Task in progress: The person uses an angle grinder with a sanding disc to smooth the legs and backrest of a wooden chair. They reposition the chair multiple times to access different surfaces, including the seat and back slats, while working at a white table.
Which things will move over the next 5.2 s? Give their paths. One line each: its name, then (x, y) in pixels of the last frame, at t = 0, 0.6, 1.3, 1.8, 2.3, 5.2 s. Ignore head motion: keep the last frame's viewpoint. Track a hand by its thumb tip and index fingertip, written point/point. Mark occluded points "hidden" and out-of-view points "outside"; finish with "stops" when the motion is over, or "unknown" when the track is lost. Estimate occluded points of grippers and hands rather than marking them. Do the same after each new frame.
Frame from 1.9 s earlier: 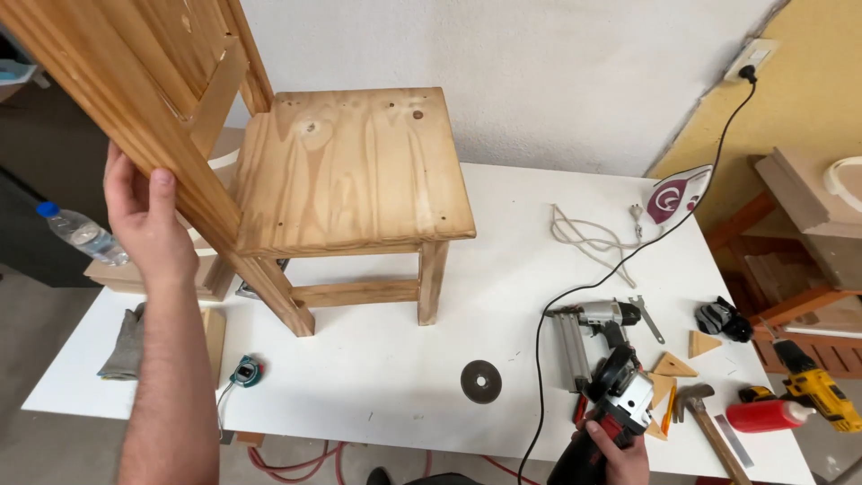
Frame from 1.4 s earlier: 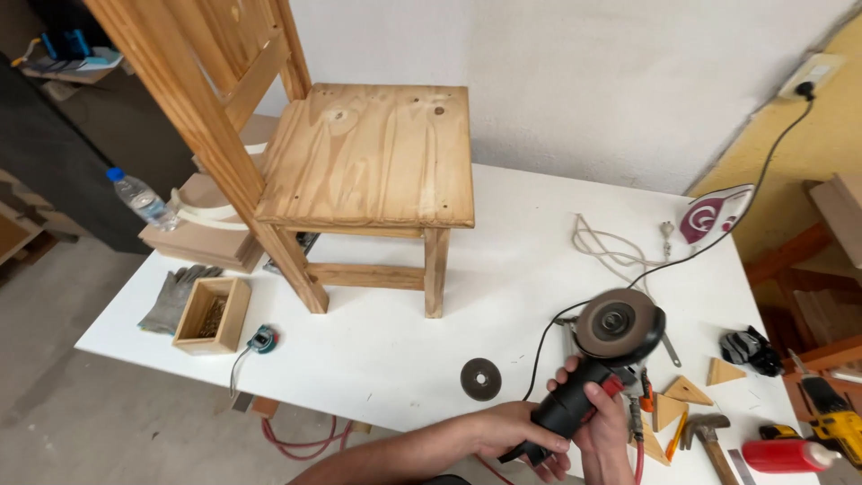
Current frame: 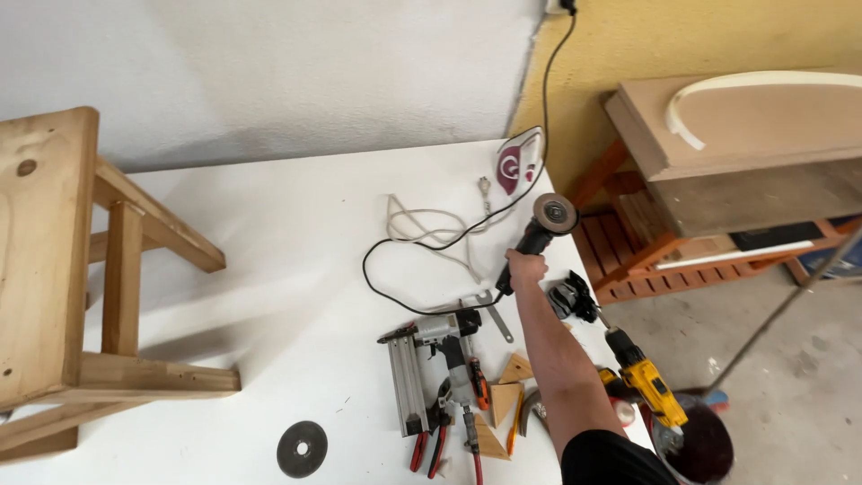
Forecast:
wooden chair: (40, 256) (40, 256) (40, 256) (40, 256) (40, 256) outside
corded angle grinder: (536, 238) (522, 237) (517, 247) stops
clear safety glasses: hidden hidden (360, 470) (444, 403) (503, 355) (499, 372)
right hand: (506, 255)/(530, 259) (493, 253)/(526, 258) (401, 444)/(393, 381) (454, 432)/(458, 396) (493, 381)/(523, 365) outside

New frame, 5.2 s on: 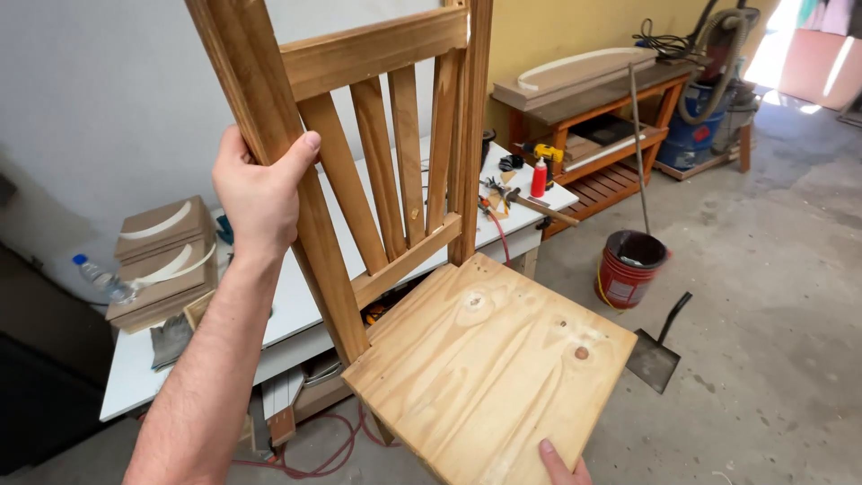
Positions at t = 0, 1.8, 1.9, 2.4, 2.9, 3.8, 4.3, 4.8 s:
wooden chair: (431, 303) (278, 155) (278, 147) (324, 114) (317, 136) (318, 129) (305, 115) (303, 111)
left hand: (312, 137)/(283, 135) (108, 50)/(113, 59) (133, 27)/(136, 44) (324, 15)/outside (248, 138)/(236, 133) (267, 144)/(240, 124) unknown
right hand: (546, 439)/(548, 441) (349, 119)/(348, 131) (344, 115)/(342, 126) (329, 69)/(325, 77) (376, 120)/(375, 113) (374, 122)/(380, 97) outside outside

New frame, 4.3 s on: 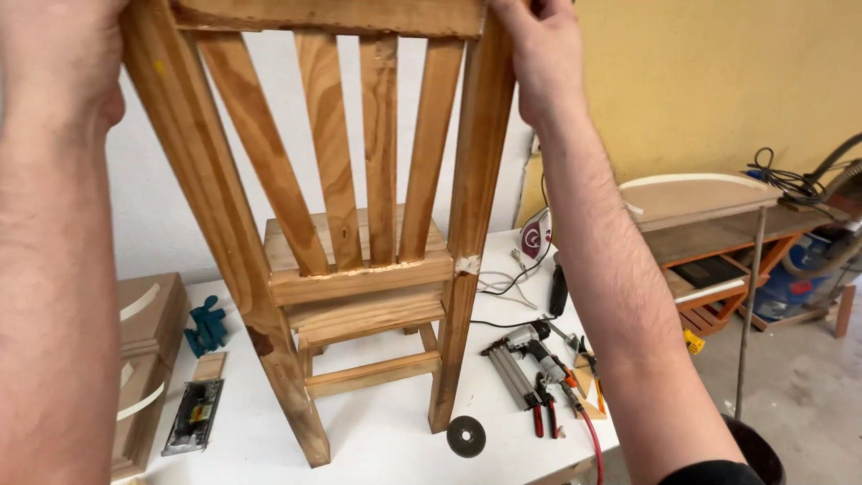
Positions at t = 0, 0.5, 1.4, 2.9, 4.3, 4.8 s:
wooden chair: (361, 280) (361, 282) (360, 283) (334, 264) stops
corded angle grinder: (558, 288) (558, 288) (558, 288) hidden (444, 257) (437, 250)
right hand: outside (485, 44)/(505, 8) (454, 271)/(474, 244) unknown

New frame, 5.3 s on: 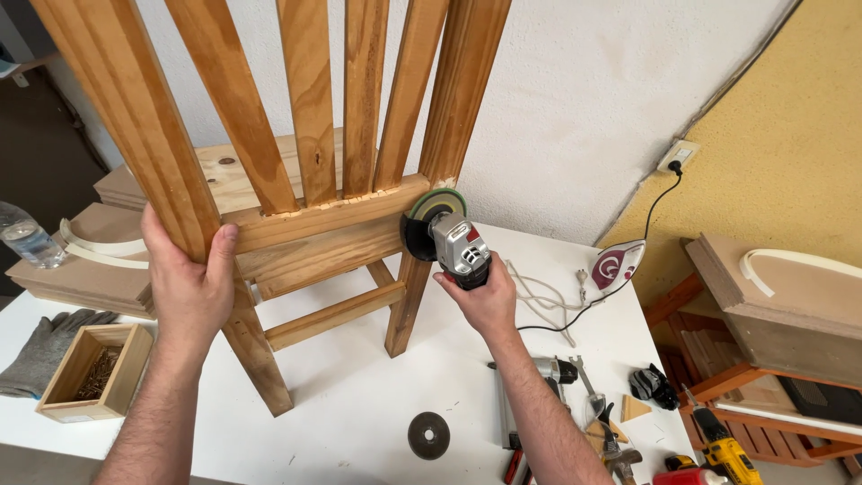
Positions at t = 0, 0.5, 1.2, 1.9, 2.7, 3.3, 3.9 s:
corded angle grinder: (454, 247) (471, 279) (481, 269) (454, 242) (455, 238) (453, 234) (446, 256)
right hand: (439, 276)/(474, 260) (451, 304)/(486, 276) (463, 294)/(490, 272) (439, 274)/(482, 252) (440, 268)/(483, 246) (437, 266)/(481, 243) (436, 284)/(474, 259)

